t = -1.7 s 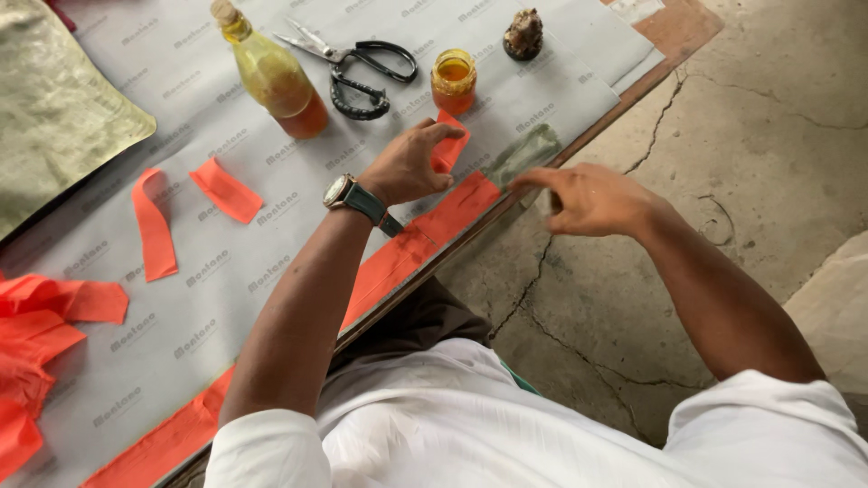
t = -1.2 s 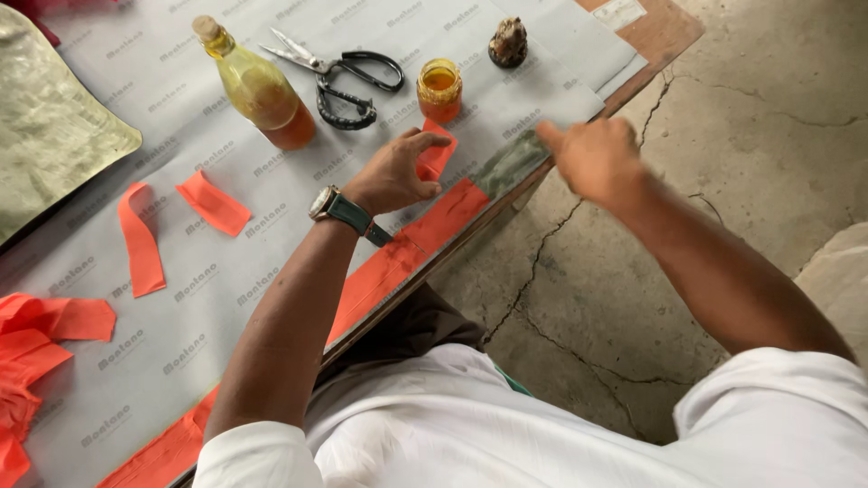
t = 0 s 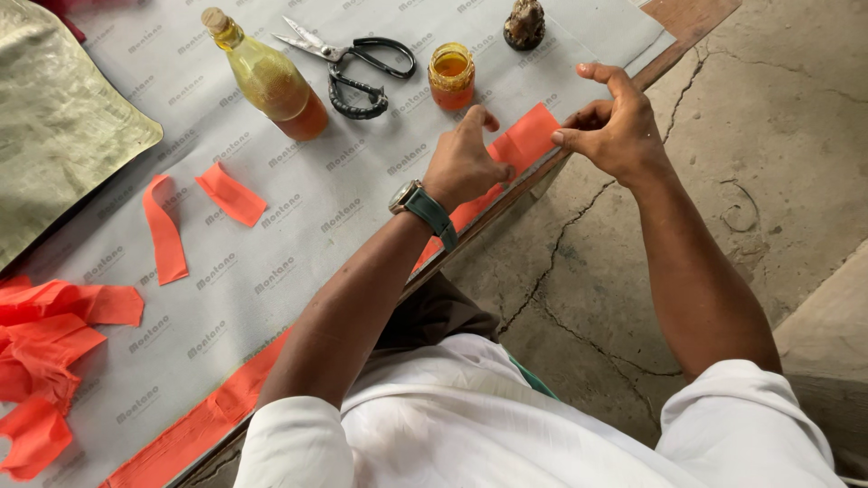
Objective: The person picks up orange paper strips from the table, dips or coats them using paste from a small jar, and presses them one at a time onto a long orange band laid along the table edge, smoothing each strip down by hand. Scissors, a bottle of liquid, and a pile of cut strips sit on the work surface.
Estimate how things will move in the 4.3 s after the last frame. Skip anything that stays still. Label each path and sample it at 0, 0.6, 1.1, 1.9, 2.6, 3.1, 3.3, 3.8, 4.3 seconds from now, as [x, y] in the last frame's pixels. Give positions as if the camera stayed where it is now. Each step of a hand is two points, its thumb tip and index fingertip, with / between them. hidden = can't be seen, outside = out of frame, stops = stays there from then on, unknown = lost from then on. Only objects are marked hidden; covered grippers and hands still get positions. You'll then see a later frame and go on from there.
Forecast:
short orange paper strip: [525, 140] [522, 147] [522, 147] [365, 166] [339, 166] [355, 171] [362, 169] [510, 109] [532, 99]
left hand: [509, 173]/[491, 128] [504, 168]/[484, 122] [486, 188]/[506, 163] [389, 186]/[352, 120] [361, 166]/[323, 112] [374, 171]/[342, 117] [378, 171]/[345, 113] [520, 149]/[500, 36] [525, 139]/[516, 41]
right hand: [556, 135]/[582, 71] [550, 146]/[571, 80] [547, 142]/[568, 78] [498, 61]/[457, 62] [557, 183]/[537, 114] [541, 211]/[507, 159] [547, 207]/[505, 160] [516, 125]/[559, 6] [578, 87]/[585, 18]

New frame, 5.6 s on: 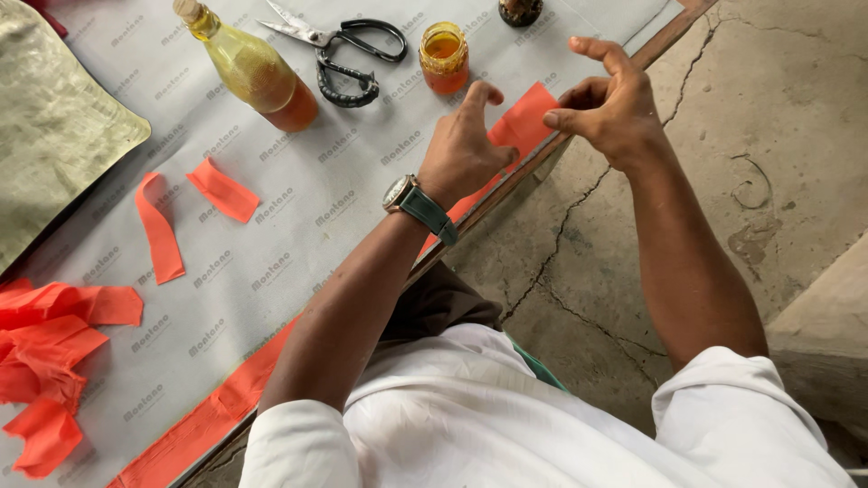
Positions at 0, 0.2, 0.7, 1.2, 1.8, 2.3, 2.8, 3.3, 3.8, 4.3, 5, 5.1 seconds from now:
short orange paper strip: [523, 121] [518, 129] [522, 128] [498, 146] stops
small glass paste jar: [443, 58] [443, 58] [443, 58] [443, 58] [443, 58] [443, 58] [443, 58] [443, 58] [443, 58] [479, 34] [584, 90] [572, 97]
left hand: [514, 152]/[496, 98] [505, 158]/[490, 109] [509, 156]/[497, 105] [484, 156]/[450, 135] [475, 186]/[502, 169] [467, 185]/[471, 168] [493, 191]/[499, 167] [494, 192]/[499, 169] [438, 176]/[429, 153] [433, 162]/[429, 148] [512, 179]/[530, 156] [514, 183]/[530, 158]
right hand: [547, 118]/[573, 46] [542, 127]/[568, 55] [542, 129]/[569, 55] [576, 100]/[622, 25] [540, 124]/[557, 58] [630, 110]/[652, 48] [566, 119]/[582, 53] [553, 119]/[548, 60] [500, 65]/outside [476, 69]/outside [554, 123]/[610, 23] [556, 124]/[613, 24]

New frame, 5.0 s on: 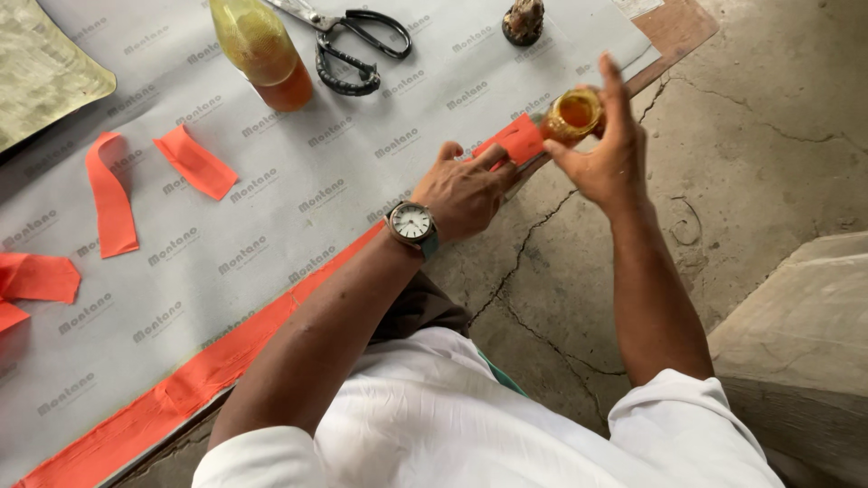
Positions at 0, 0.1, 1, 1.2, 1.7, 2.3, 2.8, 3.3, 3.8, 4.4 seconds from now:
small glass paste jar: [571, 117] [561, 121] [540, 97] [516, 114] [520, 126] [508, 123] [530, 137] [568, 122] [502, 136] [495, 116]
left hand: [495, 191]/[513, 172] [497, 195]/[513, 173] [446, 221]/[467, 200] [443, 220]/[468, 198] [450, 219]/[465, 185] [439, 217]/[456, 192] [451, 208]/[466, 197] [468, 199]/[480, 181] [463, 204]/[489, 170] [440, 224]/[474, 187]
right hand: [536, 144]/[599, 61] [539, 145]/[602, 62] [523, 126]/[568, 33] [506, 126]/[553, 29] [503, 152]/[546, 57] [481, 168]/[514, 69] [502, 173]/[543, 81] [525, 148]/[580, 65] [492, 159]/[525, 59] [469, 154]/[508, 55]

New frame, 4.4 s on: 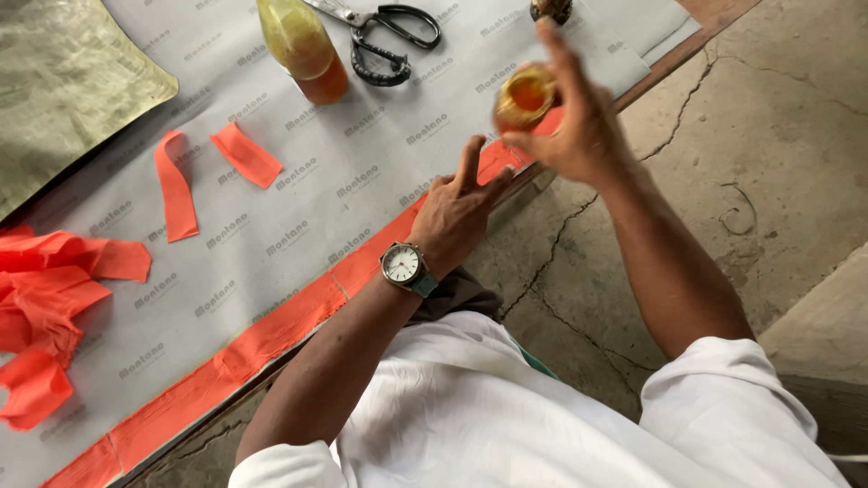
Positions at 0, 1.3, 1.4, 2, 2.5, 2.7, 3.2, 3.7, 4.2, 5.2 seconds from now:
small glass paste jar: [525, 100] [533, 103] [541, 89] [543, 117] [562, 128] [558, 120] [561, 75] [546, 99] [579, 104] [565, 83]
left hand: [473, 212]/[506, 174] [500, 170]/[496, 99] [498, 175]/[494, 96] [497, 175]/[487, 81] [498, 177]/[489, 85] [495, 178]/[487, 89] [495, 177]/[494, 105] [491, 175]/[506, 151] [494, 176]/[502, 144] [496, 172]/[494, 112]
right hand: [500, 140]/[538, 38] [510, 135]/[544, 31] [511, 132]/[549, 28] [521, 147]/[561, 46] [528, 165]/[574, 81] [528, 151]/[577, 57] [524, 117]/[573, 14] [541, 107]/[588, 6] [560, 122]/[624, 34] [530, 114]/[586, 16]

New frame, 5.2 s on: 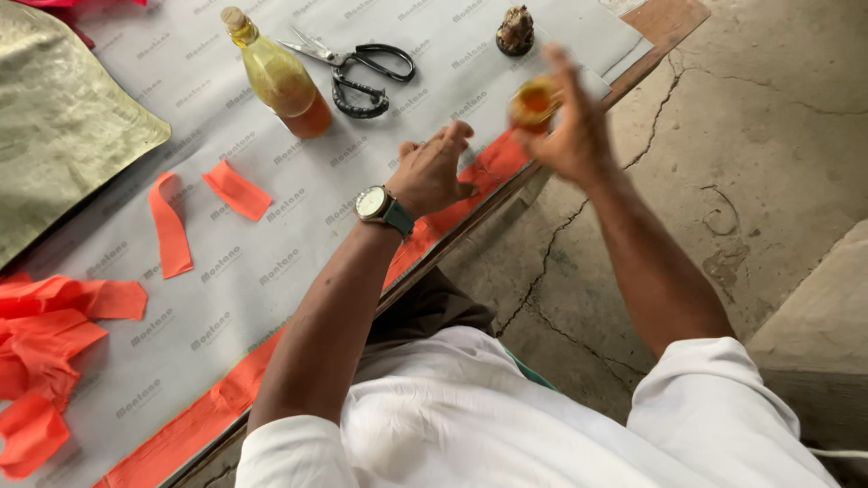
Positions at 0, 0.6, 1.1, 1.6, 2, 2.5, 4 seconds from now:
small glass paste jar: [534, 106] [521, 155] [546, 100] [526, 94] [481, 96] [446, 107] [394, 126]
curled orange paper strip: [170, 228] [170, 228] [170, 228] [170, 228] [170, 228] [244, 218] [250, 256]
left hand: [478, 192]/[471, 136] [478, 196]/[462, 126] [470, 197]/[466, 133] [491, 201]/[488, 149] [223, 187]/[228, 165] [260, 210]/[228, 193] [46, 175]/[10, 148]
right hand: [505, 136]/[547, 45] [506, 182]/[536, 97] [517, 131]/[562, 33] [509, 128]/[553, 42] [473, 126]/[502, 45] [437, 137]/[455, 58] [389, 169]/[413, 64]

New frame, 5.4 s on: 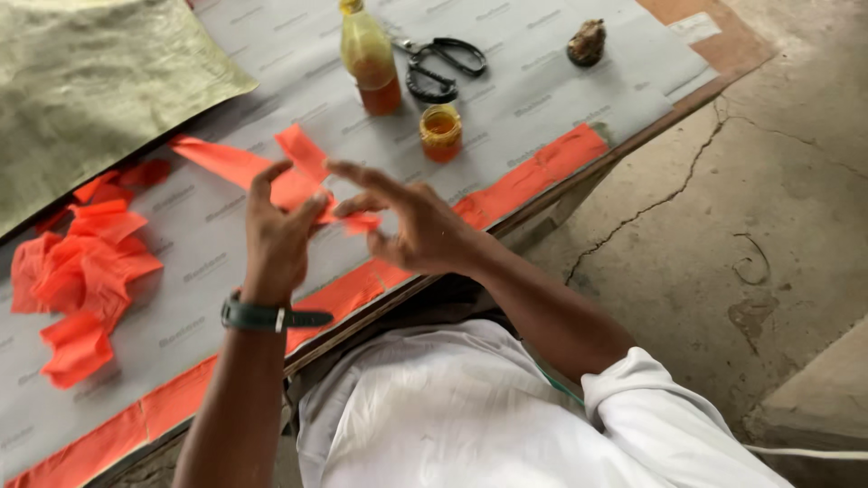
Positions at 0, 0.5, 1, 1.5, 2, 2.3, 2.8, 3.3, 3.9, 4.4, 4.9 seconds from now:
small glass paste jar: [441, 133] [441, 133] [441, 133] [441, 133] [441, 133] [441, 133] [441, 133] [441, 133] [446, 127] [528, 74] [528, 74]
black-handled scissors: [429, 57] [429, 57] [455, 61] [437, 132] [289, 285] [284, 287] [265, 202] [273, 186] [281, 191] stops
long orange paper strip: [258, 172] [238, 213] [239, 235] [212, 258] [191, 270] [181, 267] [167, 248] stops
small rectangular orange paper piece: hidden hidden hidden hidden hidden hidden [229, 324] [276, 246] [378, 162] [462, 143] [459, 153]
left hand: [326, 197]/[296, 163] [314, 277]/[265, 232] [303, 318]/[278, 272] [265, 353]/[235, 309] [242, 383]/[216, 338] [236, 396]/[209, 353] [263, 351]/[207, 287] [309, 282]/[282, 222] [388, 188]/[387, 143] [468, 158]/[476, 121] [464, 164]/[469, 139]
right hand: [378, 229]/[348, 162] [433, 66]/[444, 26] [422, 97]/[434, 49] [441, 167]/[410, 172] [275, 316]/[303, 302] [291, 324]/[292, 285] [304, 212]/[233, 152] [307, 186]/[253, 143] [435, 153]/[447, 58] [522, 100]/[555, 5] [566, 78]/[529, 71]

